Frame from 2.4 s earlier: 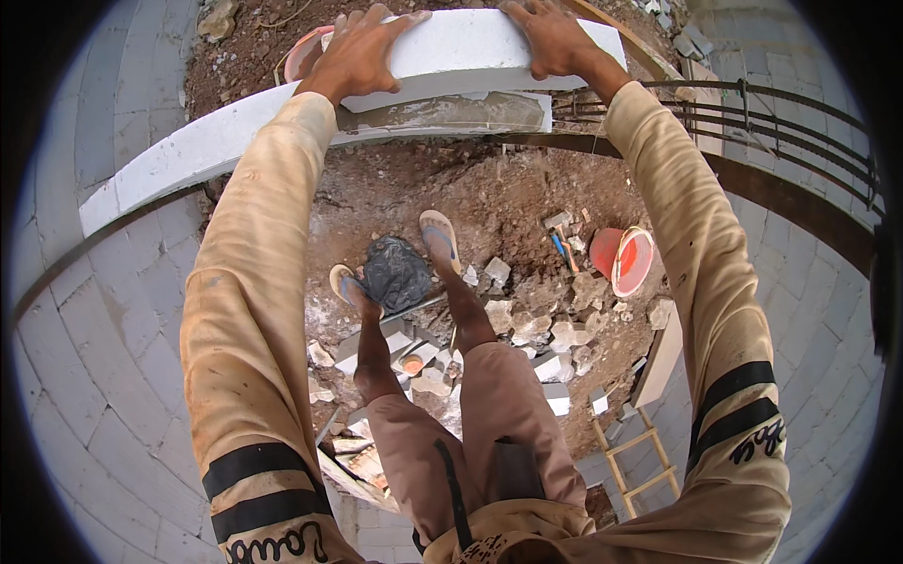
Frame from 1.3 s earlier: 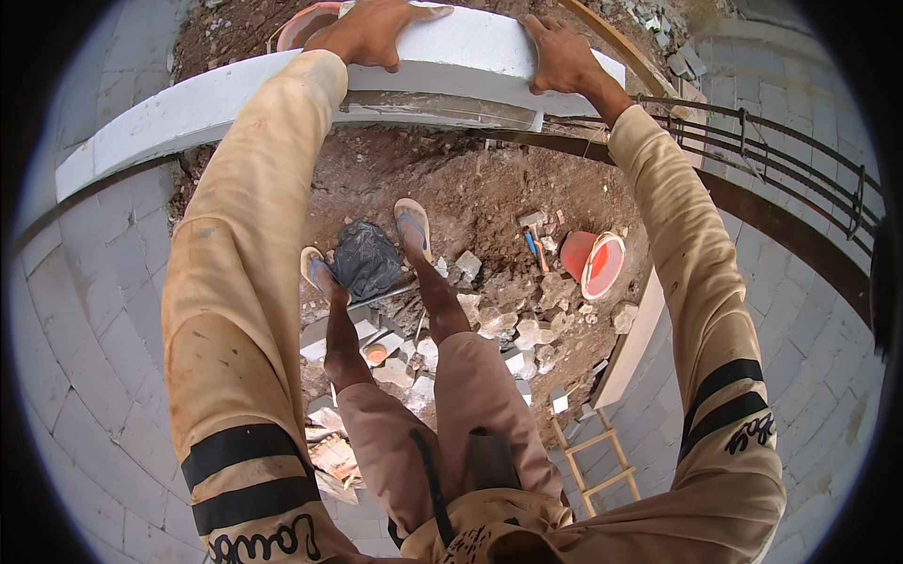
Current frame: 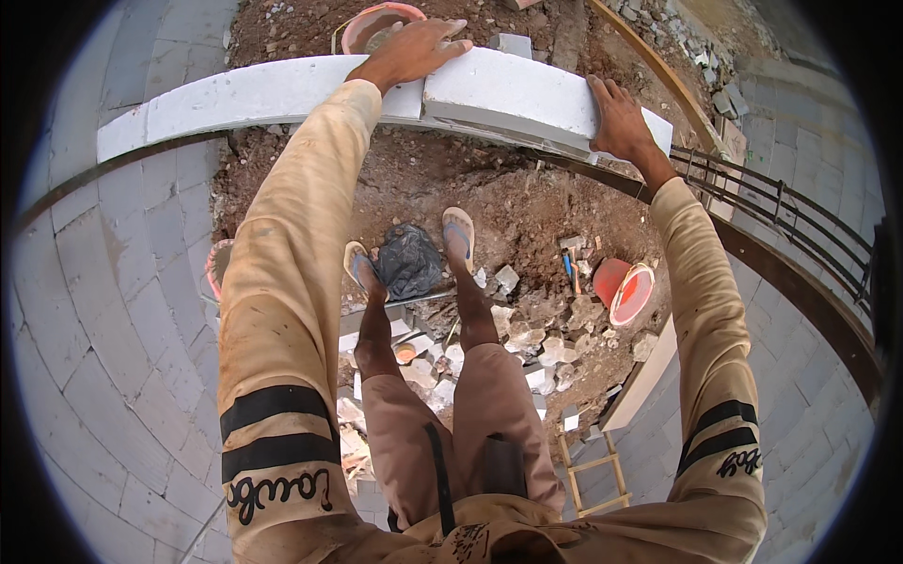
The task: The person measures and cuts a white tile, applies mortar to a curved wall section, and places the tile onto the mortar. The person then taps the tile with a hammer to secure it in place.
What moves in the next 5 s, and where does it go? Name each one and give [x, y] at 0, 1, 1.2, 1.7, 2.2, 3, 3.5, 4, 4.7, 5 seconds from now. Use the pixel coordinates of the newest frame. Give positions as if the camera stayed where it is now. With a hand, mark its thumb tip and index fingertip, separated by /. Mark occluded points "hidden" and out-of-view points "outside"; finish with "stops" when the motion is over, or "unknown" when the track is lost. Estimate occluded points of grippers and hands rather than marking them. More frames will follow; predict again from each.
white concrete block: [519, 93] [519, 98] [520, 96] [516, 104] [519, 106] [528, 120] [516, 110] [521, 115] [514, 122] [514, 124]
left hand: [472, 57]/[463, 29] [459, 60]/[438, 43] [457, 62]/[435, 46] [456, 68]/[435, 52] [462, 82]/[430, 54] [452, 88]/[424, 67] [433, 124]/[448, 51] [424, 117]/[452, 54] stops
right hand: [596, 144]/[589, 75] [595, 150]/[586, 78] [595, 149]/[587, 79] [594, 153]/[583, 84] [587, 153]/[583, 85] [595, 90]/[601, 94] [567, 155]/[570, 84] [581, 143]/[582, 86] [569, 150]/[586, 91] [571, 147]/[584, 90]

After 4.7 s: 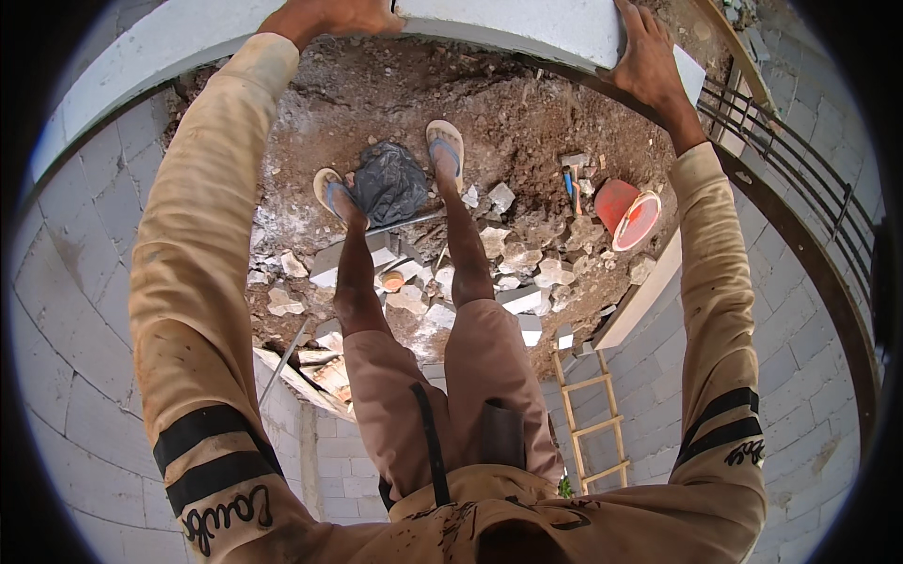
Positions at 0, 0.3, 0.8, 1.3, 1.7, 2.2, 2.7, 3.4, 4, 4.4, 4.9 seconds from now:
white concrete block: [522, 24] [523, 27] [543, 17] [543, 18] [552, 17] [526, 18] [539, 18] [606, 34] stops
thin white string: hidden hidden hidden hidden hidden hidden hidden hidden hidden [691, 168] [671, 188]
left hand: [401, 13]/outside [399, 13]/outside [369, 17]/outside [365, 13]/outside [366, 13]/outside [378, 12]/outside [362, 14]/outside [632, 64]/[646, 33] [687, 91]/[681, 77] [692, 94]/[683, 83] [697, 82]/[682, 71]
right hand: [595, 65]/outside [598, 62]/outside [537, 63]/outside [534, 61]/outside outside outside [532, 169]/[541, 146] [684, 104]/[679, 100] [699, 118]/[695, 117] [686, 218]/[678, 214] [661, 268]/[659, 261]

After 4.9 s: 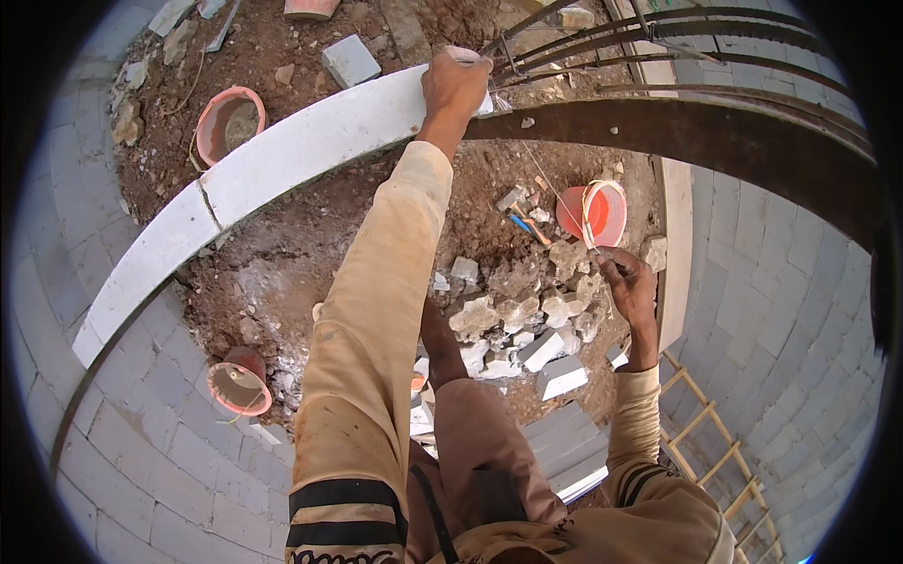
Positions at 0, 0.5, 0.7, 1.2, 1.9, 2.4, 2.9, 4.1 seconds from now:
thin white string: [547, 180] [551, 168] [546, 159] hidden hidden hidden hidden hidden
left hand: [489, 62]/[478, 65] [485, 53]/[485, 55] [480, 52]/[479, 53] [479, 44]/[477, 46] [480, 46]/[475, 46] [478, 48]/[481, 46] [485, 48]/[494, 30] [471, 57]/[476, 51]
right hand: [601, 263]/[599, 255] [599, 252]/[599, 243] [603, 182]/[604, 165] [518, 49]/[510, 42] [528, 37]/[525, 35] [505, 56]/[502, 43] [500, 50]/[484, 53] [517, 49]/[505, 55]

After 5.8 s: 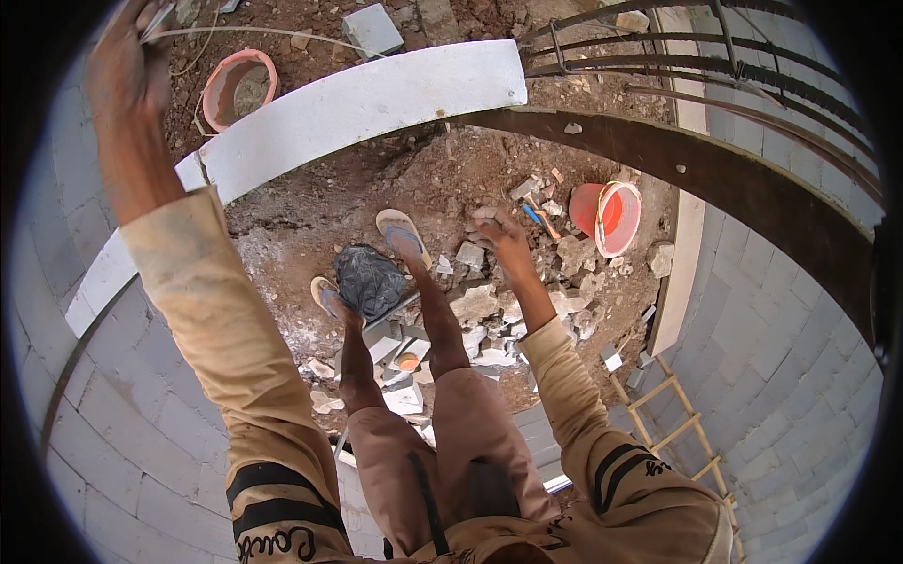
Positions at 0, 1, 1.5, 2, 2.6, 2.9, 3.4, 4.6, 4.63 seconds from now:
hammer with orange and black handle: [535, 204] [545, 202] [540, 200] [438, 254] [487, 107] [493, 108] [442, 128] [465, 126] [466, 123]
right hand: [479, 223]/[474, 216] [538, 206]/[550, 199] [534, 205]/[544, 199] [434, 275]/[442, 251] [454, 152]/[484, 116] [469, 157]/[492, 119] [441, 174]/[460, 139] [466, 151]/[477, 161] [465, 153]/[477, 163]

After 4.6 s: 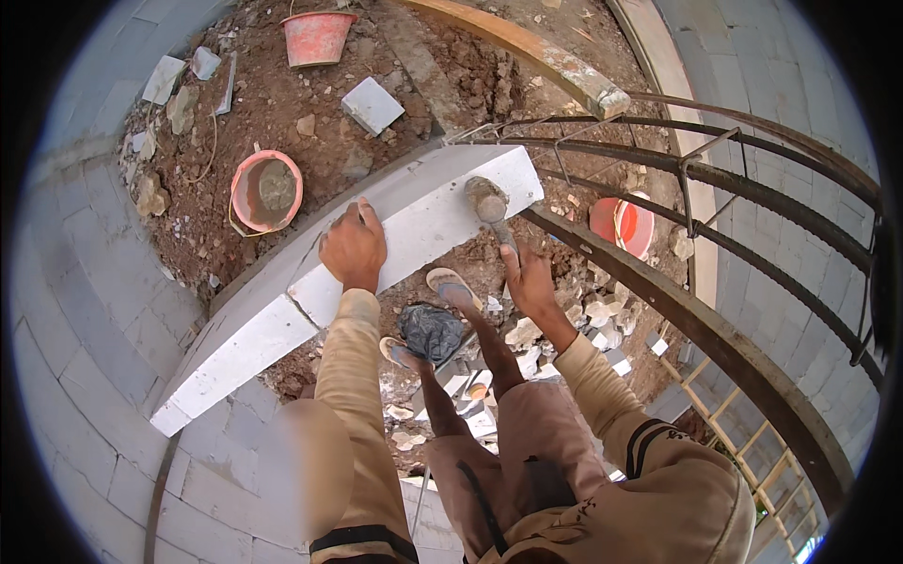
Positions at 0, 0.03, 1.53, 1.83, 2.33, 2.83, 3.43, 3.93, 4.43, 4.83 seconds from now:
hammer with orange and black handle: [499, 227] [499, 222] [497, 232] [452, 229] [364, 328] [337, 307] [323, 308] [321, 314] [328, 303] [230, 370]
left hand: [363, 201]/[356, 209] [363, 201]/[356, 208] [315, 255]/[300, 257] [307, 253]/[295, 249] [241, 293]/[223, 289] [244, 289]/[226, 289] [240, 290]/[220, 292] [239, 293]/[221, 295] [236, 288]/[218, 292] [208, 370]/[196, 377]
right hand: [505, 247]/[512, 244] [504, 247]/[512, 244] [491, 255]/[492, 268] [459, 254]/[473, 265] [361, 380]/[382, 355] [333, 339]/[353, 320] [332, 327]/[370, 320] [334, 337]/[373, 332] [343, 322]/[382, 319] [252, 389]/[283, 380]

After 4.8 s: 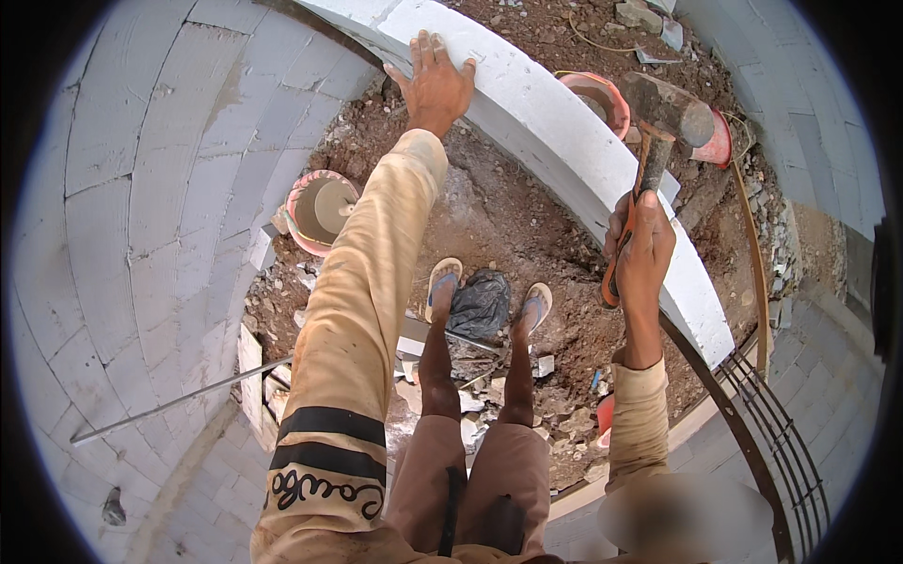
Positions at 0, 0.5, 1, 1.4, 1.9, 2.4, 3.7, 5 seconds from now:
hammer with orange and black handle: [650, 165] [583, 117] [550, 118] [569, 125] [524, 291] [514, 436] [528, 344] [536, 406]
right hand: [646, 200]/[617, 226] [577, 145]/[559, 186] [547, 135]/[544, 175] [557, 146]/[546, 182] [523, 311]/[526, 334] [511, 439]/[506, 450] [513, 343]/[507, 344] [545, 420]/[536, 416]

